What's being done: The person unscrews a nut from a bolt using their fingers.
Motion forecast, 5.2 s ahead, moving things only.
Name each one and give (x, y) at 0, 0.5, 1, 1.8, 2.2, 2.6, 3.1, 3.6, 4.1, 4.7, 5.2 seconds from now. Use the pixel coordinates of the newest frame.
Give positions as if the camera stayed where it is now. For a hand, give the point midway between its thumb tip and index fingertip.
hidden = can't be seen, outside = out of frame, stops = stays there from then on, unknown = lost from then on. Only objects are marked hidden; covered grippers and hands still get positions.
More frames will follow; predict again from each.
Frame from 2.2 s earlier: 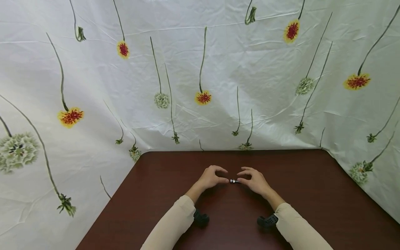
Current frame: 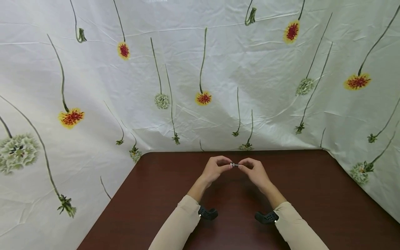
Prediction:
small metal bolt: (235, 165) (235, 157) stops
right hand: (230, 165) (230, 156) (230, 155) (227, 157) stops

